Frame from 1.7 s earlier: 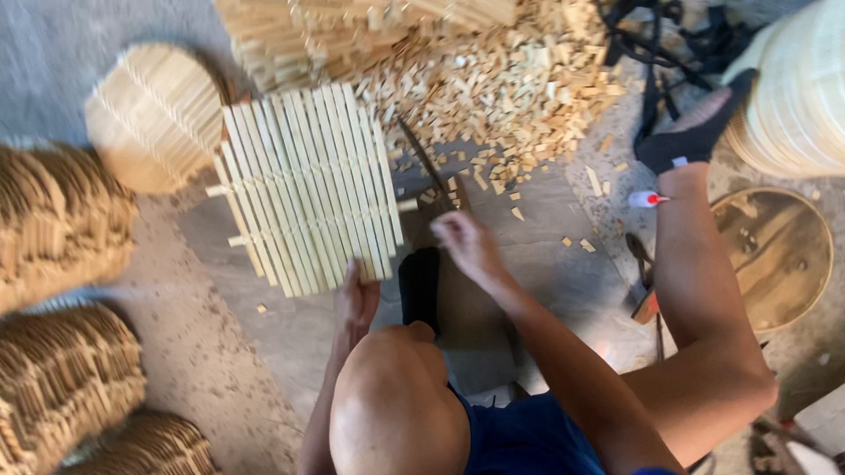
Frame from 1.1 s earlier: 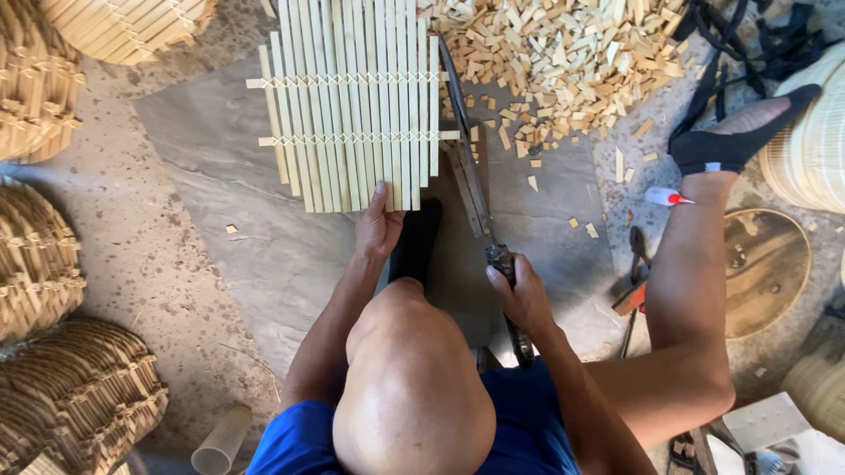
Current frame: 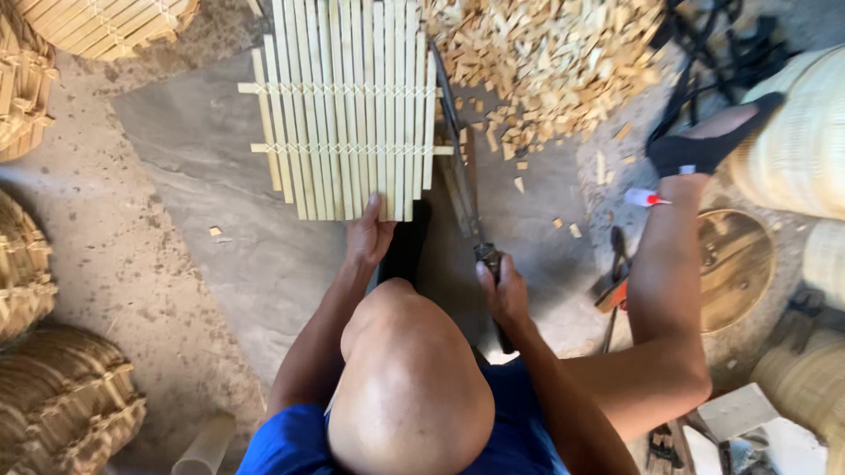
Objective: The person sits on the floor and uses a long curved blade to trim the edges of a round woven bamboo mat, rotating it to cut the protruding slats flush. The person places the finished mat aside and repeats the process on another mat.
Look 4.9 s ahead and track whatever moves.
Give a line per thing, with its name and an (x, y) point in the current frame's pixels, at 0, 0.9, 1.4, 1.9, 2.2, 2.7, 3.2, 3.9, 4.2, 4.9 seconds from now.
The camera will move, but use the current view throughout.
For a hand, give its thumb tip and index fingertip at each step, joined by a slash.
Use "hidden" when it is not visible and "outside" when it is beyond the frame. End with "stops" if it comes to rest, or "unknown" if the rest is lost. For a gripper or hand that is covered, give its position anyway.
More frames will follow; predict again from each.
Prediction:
woven bamboo slat mat: (345, 115) (350, 113) (351, 117) (348, 108) (344, 107) (349, 107) (350, 117) (346, 98) (345, 88) (359, 104)
long curved cutting blade: (470, 198) (468, 193) (476, 207) (473, 193) (470, 194) (477, 216) (474, 208) (470, 187) (470, 194) (475, 208)
left hand: (373, 194)/(374, 180) (357, 196)/(363, 184) (349, 200)/(351, 184) (341, 193)/(339, 170) (336, 187)/(341, 170) (319, 175)/(323, 159) (319, 185)/(322, 166) (313, 166)/(316, 146) (289, 151)/(286, 141) (369, 183)/(375, 174)
right hand: (480, 265)/(491, 252) (482, 263)/(492, 254) (489, 272)/(498, 260) (486, 265)/(497, 253) (482, 260)/(494, 248) (494, 274)/(503, 264) (487, 267)/(498, 259) (484, 256)/(496, 244) (485, 260)/(496, 248) (485, 268)/(495, 256)

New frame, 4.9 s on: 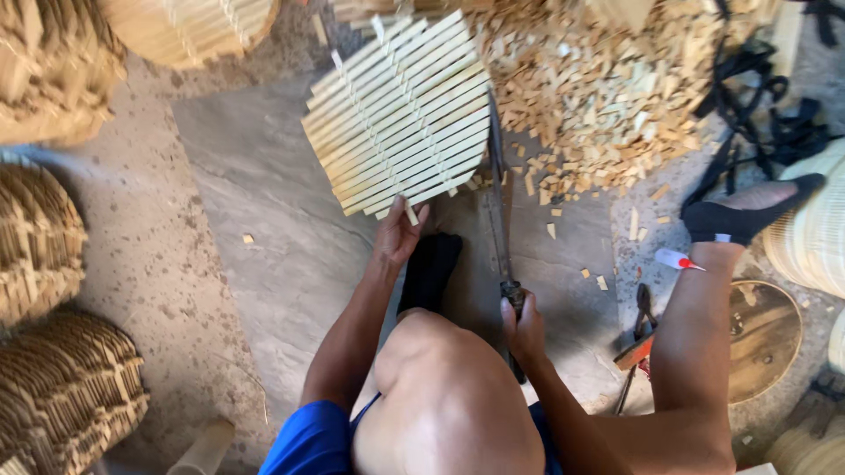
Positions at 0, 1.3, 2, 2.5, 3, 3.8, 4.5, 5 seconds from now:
woven bamboo slat mat: (399, 116) (407, 124) (404, 139) (403, 136) (396, 127) (394, 113) (401, 134) (403, 129)
long curved cutting blade: (503, 235) (510, 205) (513, 220) (509, 212) stops
left hand: (398, 195)/(405, 186) (386, 189)/(393, 180) (383, 202)/(390, 193) (384, 199)/(388, 188) (368, 189)/(377, 182) (396, 187)/(411, 172) (412, 199)/(423, 193) (399, 192)/(408, 187)

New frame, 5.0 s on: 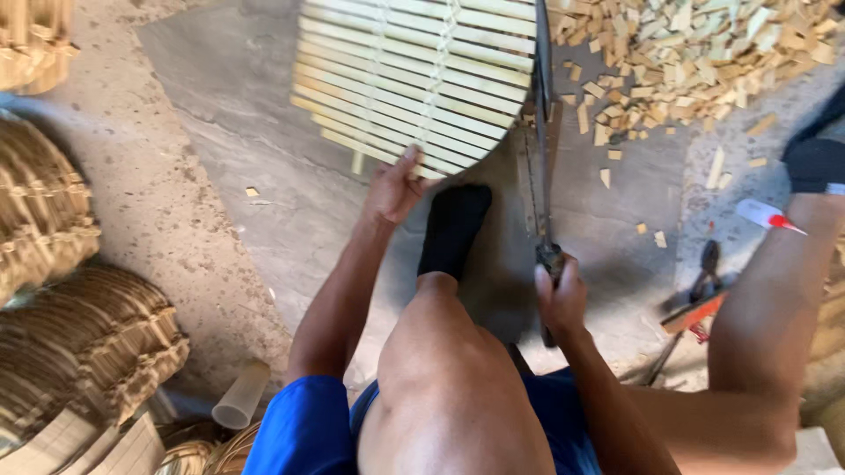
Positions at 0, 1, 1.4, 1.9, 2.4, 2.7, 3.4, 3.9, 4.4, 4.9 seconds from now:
woven bamboo slat mat: (416, 63) (416, 78) (417, 78) (420, 77) (395, 60) (401, 56) (414, 79) (400, 58) (402, 71) (405, 70)
left hand: (412, 147)/(424, 140) (419, 156)/(431, 151) (421, 159)/(437, 157) (419, 163)/(433, 156) (392, 141)/(402, 129) (384, 126)/(389, 120) (385, 155)/(391, 137) (366, 128)/(371, 99) (366, 133)/(374, 106) (358, 127)/(363, 103)

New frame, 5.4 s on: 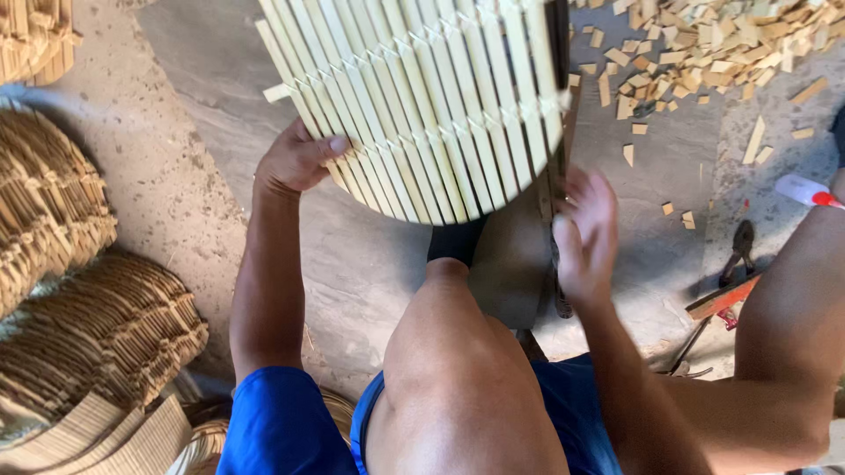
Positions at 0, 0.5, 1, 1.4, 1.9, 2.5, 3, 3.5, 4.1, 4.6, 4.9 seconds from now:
woven bamboo slat mat: (416, 86) (424, 64) (406, 58) (438, 74) (435, 78) (439, 76) (444, 80) (445, 66) (438, 69) (439, 53) (452, 44)
long curved cutting blade: (561, 152) (561, 152) (581, 183) (585, 197) (586, 199) (587, 198) (586, 189) (586, 182) (578, 189) (583, 176) (582, 169)
left hand: (350, 136)/(360, 101) (405, 167)/(426, 142) (406, 150)/(409, 128) (422, 167)/(426, 144) (417, 169)/(419, 146) (417, 166)/(419, 145) (406, 161)/(407, 136) (395, 146)/(396, 118) (381, 139)/(387, 115) (373, 120)/(379, 100) (358, 148)/(376, 126)
right hand: (565, 228)/(592, 180) (521, 119)/(513, 105) (561, 287)/(581, 284) (565, 292)/(585, 285) (569, 294)/(588, 287) (569, 297)/(587, 291) (567, 287)/(585, 280) (564, 277)/(582, 271) (562, 290)/(578, 285) (559, 271)/(577, 263) (558, 265)/(578, 258)

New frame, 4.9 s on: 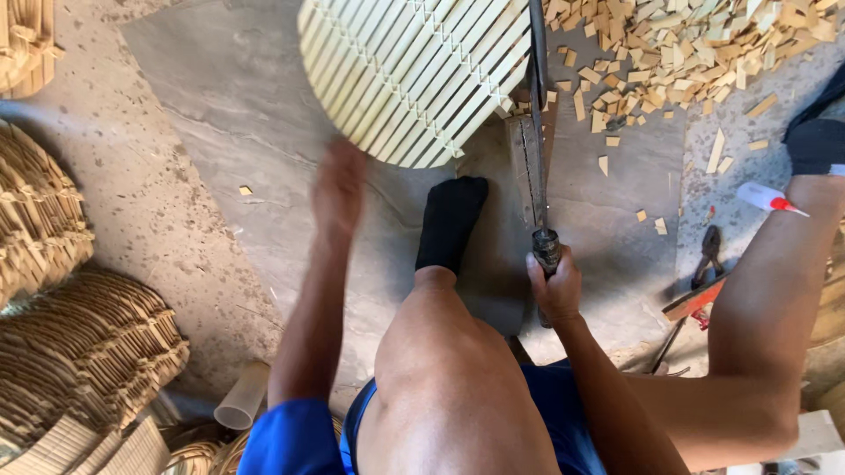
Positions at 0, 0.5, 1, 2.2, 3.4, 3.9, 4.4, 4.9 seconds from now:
woven bamboo slat mat: (416, 50) (413, 53) (412, 72) (408, 67) (411, 69) (406, 71) (400, 64) (402, 46)
long curved cutting blade: (541, 156) (541, 165) (542, 180) (539, 161) (539, 160) (538, 160) (536, 157) (536, 166)
left hand: (332, 150)/(348, 129) (395, 139)/(409, 131) (395, 158)/(402, 143) (372, 138)/(377, 123) (363, 140)/(375, 131) (358, 143)/(369, 127) (352, 134)/(358, 116) (364, 170)/(377, 158)
right hand: (530, 255)/(547, 247) (535, 264)/(553, 255) (538, 277)/(560, 274) (531, 259)/(549, 250) stops

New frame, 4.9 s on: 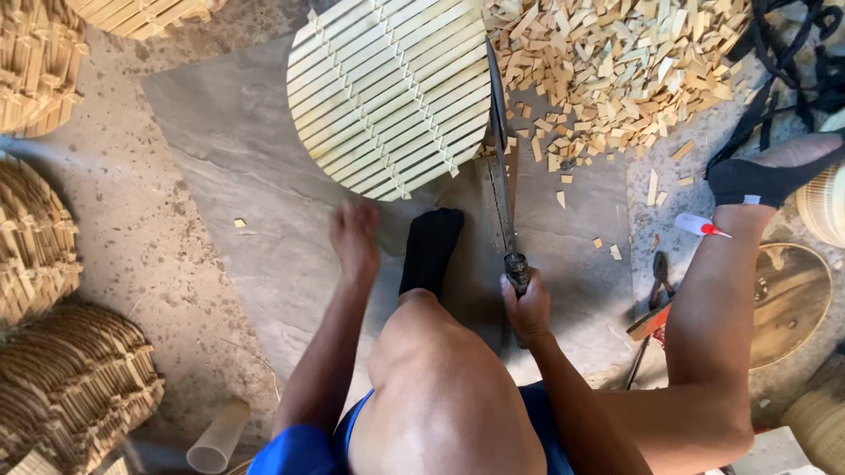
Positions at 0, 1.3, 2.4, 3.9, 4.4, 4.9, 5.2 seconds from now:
woven bamboo slat mat: (389, 95) (397, 119) (393, 106) (397, 106) (393, 101) (380, 91) (390, 106)
left hand: (355, 197)/(366, 188) (432, 183)/(434, 179) (405, 178)/(414, 167) (382, 173)/(391, 164) (379, 167)/(386, 154) (351, 153)/(357, 136) (364, 169)/(371, 156)
right hand: (503, 274)/(518, 267) (509, 286)/(529, 289) (510, 288)/(527, 282) (515, 282)/(532, 279) (509, 272)/(525, 265) (504, 272)/(520, 265) (510, 278)/(526, 274)

